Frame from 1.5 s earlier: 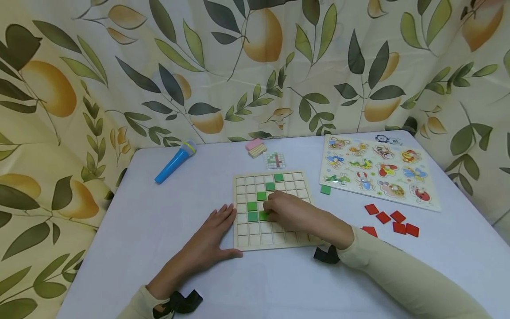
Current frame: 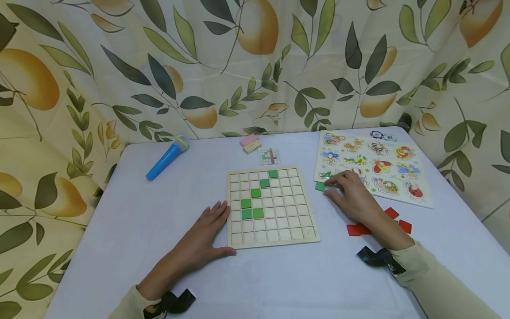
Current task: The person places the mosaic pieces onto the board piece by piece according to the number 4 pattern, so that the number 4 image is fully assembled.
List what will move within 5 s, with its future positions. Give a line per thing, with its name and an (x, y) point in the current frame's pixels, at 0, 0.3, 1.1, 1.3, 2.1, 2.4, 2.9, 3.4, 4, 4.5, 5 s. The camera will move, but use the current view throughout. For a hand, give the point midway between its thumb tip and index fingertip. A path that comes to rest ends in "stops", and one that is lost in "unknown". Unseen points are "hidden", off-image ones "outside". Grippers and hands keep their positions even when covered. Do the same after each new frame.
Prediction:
green square tile: (320, 186) (320, 186) (321, 188) (321, 188) (286, 201) (276, 209) (268, 211) stops
right hand: (333, 189) (333, 189) (333, 190) (333, 190) (298, 204) (287, 210) (279, 212) (283, 213) (386, 185) (384, 199) (375, 207)

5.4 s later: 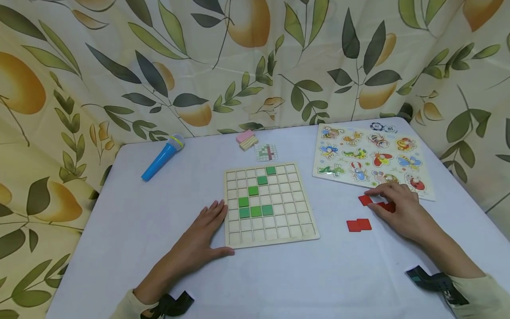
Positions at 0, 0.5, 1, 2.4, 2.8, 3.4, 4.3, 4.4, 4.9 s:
red square tile: (365, 200) (365, 199) (363, 196) (272, 178) stops
right hand: (376, 201) (376, 201) (375, 199) (282, 179) (282, 181) (328, 170) (375, 224) stops

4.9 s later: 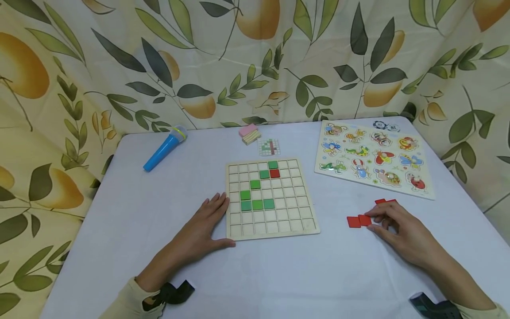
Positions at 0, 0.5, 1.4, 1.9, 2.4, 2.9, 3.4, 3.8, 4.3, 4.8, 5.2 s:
red square tile: (365, 220) (366, 214) (291, 183) (275, 182) stops
red square tile: (353, 222) (353, 222) (353, 222) (353, 222) (353, 222) (353, 222) (353, 222) (353, 222) (353, 222) (352, 220) (335, 210)
right hand: (377, 221) (377, 218) (301, 187) (285, 183) (285, 184) (303, 175) (382, 202) (372, 218) (365, 222) (366, 223) (348, 212)

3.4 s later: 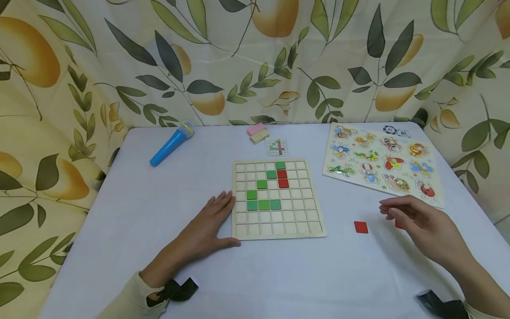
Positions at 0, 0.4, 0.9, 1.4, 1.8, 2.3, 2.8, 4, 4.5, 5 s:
red square tile: (361, 227) (361, 227) (361, 227) (361, 226) (344, 214) (297, 194) (284, 192) stops
right hand: (392, 208) (380, 224) (373, 228) (374, 229) (357, 216) (308, 195) (295, 193) (365, 180) (460, 209) (428, 221)

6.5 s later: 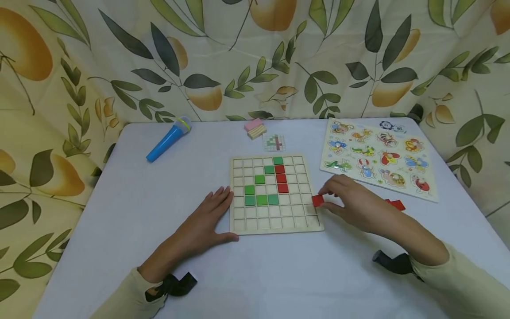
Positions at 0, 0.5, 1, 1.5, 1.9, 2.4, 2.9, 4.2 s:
red square tile: (318, 200) (285, 199) stops
red square tile: (398, 205) (398, 205) (398, 205) (398, 205) (398, 205) (398, 205) (398, 205) (345, 205)
right hand: (330, 204) (296, 199) (295, 199) (294, 199) (359, 182) (417, 198) (409, 204) (358, 210)

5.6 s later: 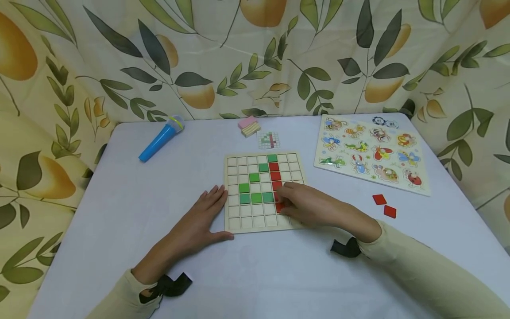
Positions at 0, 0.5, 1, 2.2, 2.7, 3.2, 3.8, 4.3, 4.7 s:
red square tile: (390, 212) (390, 212) (390, 212) (389, 210) (337, 212) (291, 218) (283, 218) stops
right hand: (291, 210) (320, 200) (416, 201) (398, 213) (349, 216) (303, 220) (294, 221) (294, 220) (360, 189)

